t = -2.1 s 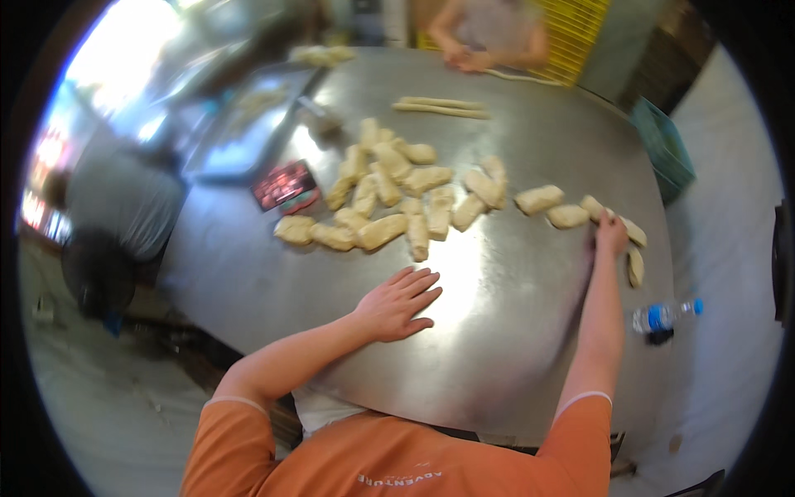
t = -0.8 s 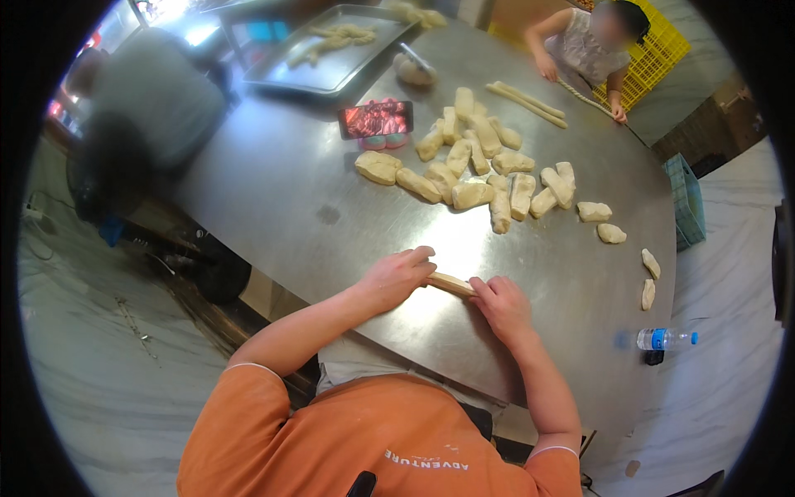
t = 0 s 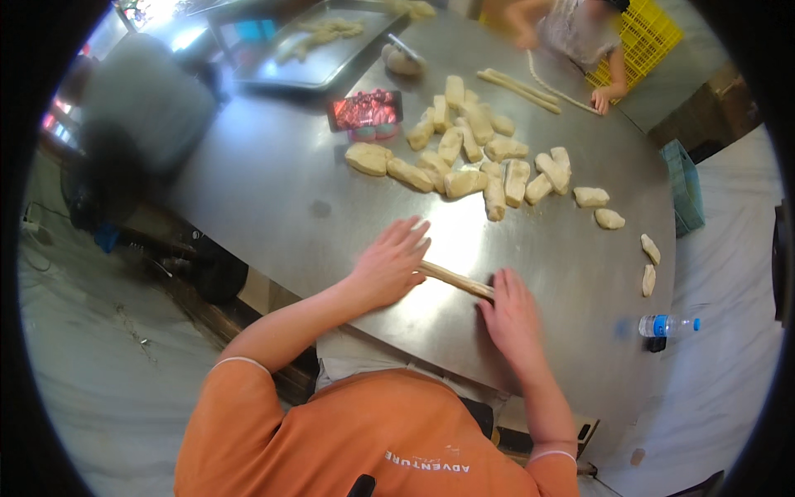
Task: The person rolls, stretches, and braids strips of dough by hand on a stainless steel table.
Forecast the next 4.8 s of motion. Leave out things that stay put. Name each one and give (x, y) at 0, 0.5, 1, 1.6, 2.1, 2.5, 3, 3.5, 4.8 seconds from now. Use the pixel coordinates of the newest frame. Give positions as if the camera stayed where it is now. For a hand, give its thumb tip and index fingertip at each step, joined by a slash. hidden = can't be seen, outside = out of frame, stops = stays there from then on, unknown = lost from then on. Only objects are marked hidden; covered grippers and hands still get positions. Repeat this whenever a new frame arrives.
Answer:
pale piece of dough: (456, 281) (452, 268) (445, 277) (425, 297) (420, 277) (427, 252) (415, 282) (441, 233) (438, 232)
left hand: (424, 272)/(431, 244) (436, 257)/(435, 222) (381, 241)/(377, 205) (365, 271)/(365, 232) (414, 279)/(421, 245) (371, 222)/(363, 187) (309, 231)/(293, 202) (314, 189)/(303, 159) (249, 211)/(248, 214)
right hand: (485, 300)/(498, 277) (476, 279)/(486, 250) (517, 304)/(531, 275) (504, 334)/(521, 301) (420, 291)/(427, 257) (491, 281)/(501, 252) (534, 328)/(546, 300) (567, 276)/(580, 257) (594, 313)/(592, 318)

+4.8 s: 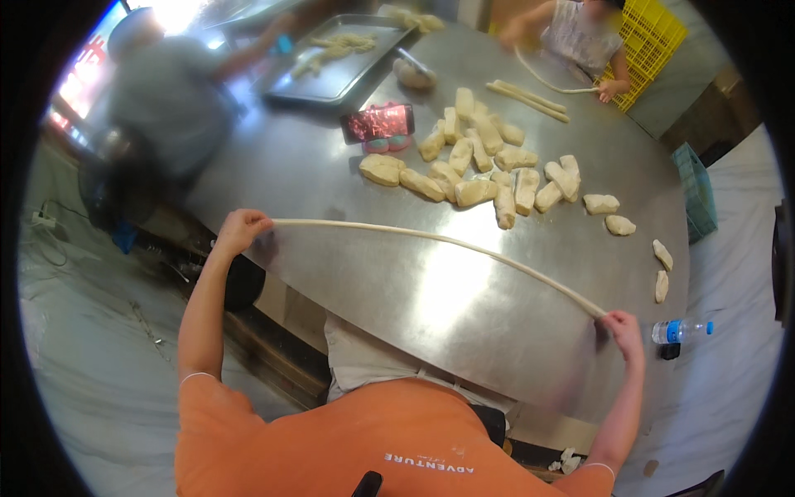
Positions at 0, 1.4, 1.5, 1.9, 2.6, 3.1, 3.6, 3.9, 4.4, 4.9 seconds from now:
pale piece of dough: (448, 240) (458, 274) (463, 277) (457, 292) (453, 285) (453, 303) (462, 272) (456, 293) (466, 273) (458, 277)
left hand: (266, 220)/(265, 223) (393, 252)/(383, 230) (414, 254)/(408, 223) (379, 280)/(379, 263) (408, 268)/(411, 233) (398, 292)/(393, 247) (423, 279)/(415, 231) (420, 306)/(425, 260) (445, 261)/(435, 218) (455, 278)/(455, 231)
right hand: (605, 319)/(604, 324) (534, 290)/(536, 274) (517, 284)/(519, 260) (545, 295)/(548, 290) (523, 304)/(524, 294) (535, 311)/(538, 302) (551, 288)/(553, 287) (536, 312)/(538, 305) (544, 281)/(547, 274) (520, 286)/(526, 278)

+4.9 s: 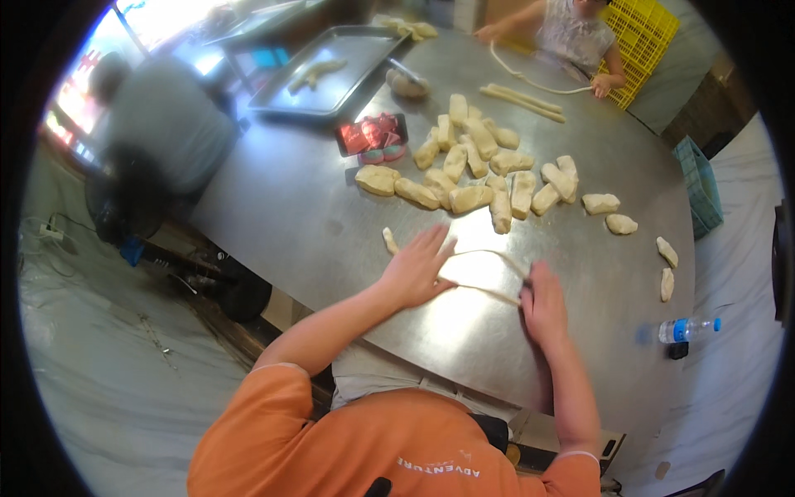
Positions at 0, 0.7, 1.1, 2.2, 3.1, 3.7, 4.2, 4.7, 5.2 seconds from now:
pale piece of dough: (460, 285) (467, 268) (460, 282) (444, 273) (452, 266) (455, 284) (463, 254) (463, 275) (473, 254)
left hand: (456, 285)/(455, 239) (473, 276)/(473, 229) (479, 285)/(485, 243) (483, 327)/(497, 283) (518, 292)/(516, 246) (506, 341)/(516, 295) (536, 286)/(534, 235) (521, 351)/(532, 302) (539, 322)/(547, 275)
right hand: (523, 293)/(528, 284) (531, 284)/(536, 273) (524, 289)/(529, 279) (533, 312)/(538, 303) (539, 287)/(545, 282) (542, 309)/(543, 297) (538, 278)/(542, 273) (535, 320)/(538, 312) (542, 300)/(549, 294)

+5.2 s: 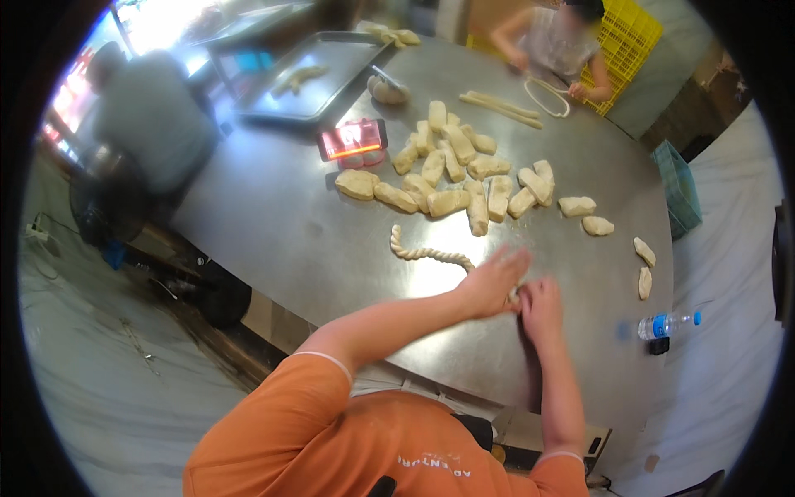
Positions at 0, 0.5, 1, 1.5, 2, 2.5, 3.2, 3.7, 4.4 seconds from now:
pale piece of dough: (452, 257) (452, 265) (459, 258) (461, 258) (468, 262) (470, 256) (465, 261) stops
left hand: (518, 322)/(525, 277) (517, 345)/(525, 297) (521, 341)/(536, 297) (535, 330)/(543, 282) (517, 361)/(538, 317) (542, 326)/(549, 286) (345, 162)/(337, 146) (341, 151)/(329, 134) (367, 191)/(365, 159)
right hand: (521, 301)/(527, 295) (528, 319)/(534, 317) (526, 321)/(530, 313) (538, 303)/(544, 300) (533, 327)/(535, 317) (556, 311)/(556, 305) (521, 343)/(523, 335) stops

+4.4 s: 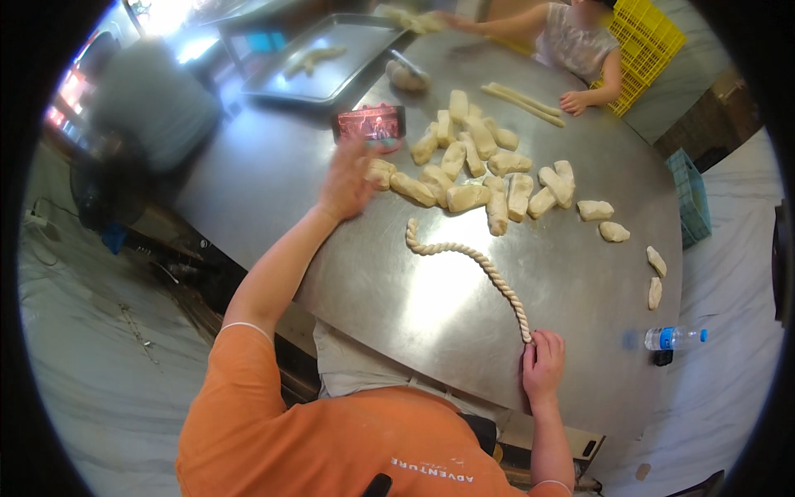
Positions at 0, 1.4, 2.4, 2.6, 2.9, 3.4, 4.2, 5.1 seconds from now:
pale piece of dough: (479, 258) (455, 259) (441, 275) (452, 246) (440, 269) (431, 310) (472, 267) (486, 266)
left hand: (379, 180)/(379, 146) (365, 244)/(361, 230) (334, 224)/(335, 205) (318, 256)/(313, 228) (335, 218)/(335, 208) (346, 292)/(351, 279) (322, 241)/(318, 221) (365, 267)/(364, 256)
right hand: (530, 346)/(535, 336) (515, 345)/(521, 342) (552, 332)/(568, 312) (567, 307)/(577, 290) (549, 298)/(543, 292) (533, 380)/(533, 376) (595, 327)/(608, 315) (395, 269)/(403, 263)

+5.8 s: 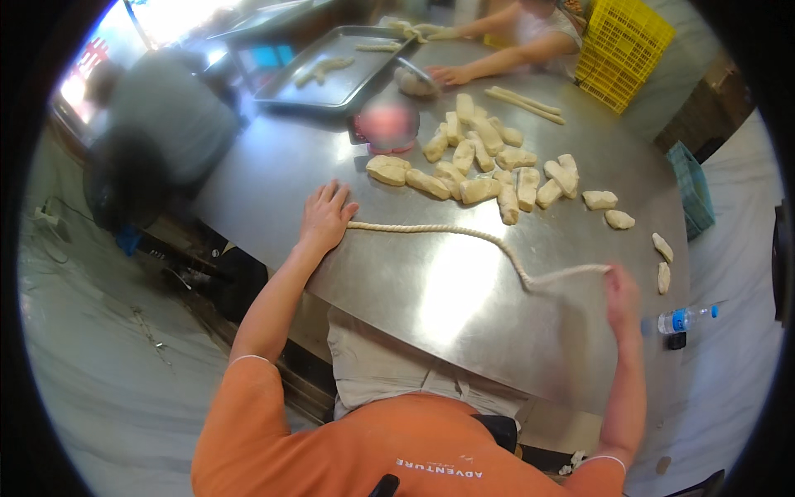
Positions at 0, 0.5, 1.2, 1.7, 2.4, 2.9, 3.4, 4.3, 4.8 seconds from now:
pale piece of dough: (491, 240) (540, 250) (477, 246) (486, 240) (447, 335) (496, 247) (473, 259) (444, 363) (471, 285)
left hand: (347, 215)/(342, 196) (288, 211)/(290, 202) (323, 224)/(318, 212) (328, 197)/(326, 188) (285, 186)/(284, 182) (327, 225)/(319, 207) (254, 204)/(252, 199) (302, 216)/(304, 210) (316, 183)/(313, 178)
right hand: (602, 293)/(601, 290) (672, 341)/(667, 348) (604, 328)/(614, 314) (612, 316)/(617, 321) (674, 353)/(675, 355) (626, 352)/(629, 355) (681, 377)/(681, 377) (723, 360)/(722, 353) (667, 340)/(667, 347)

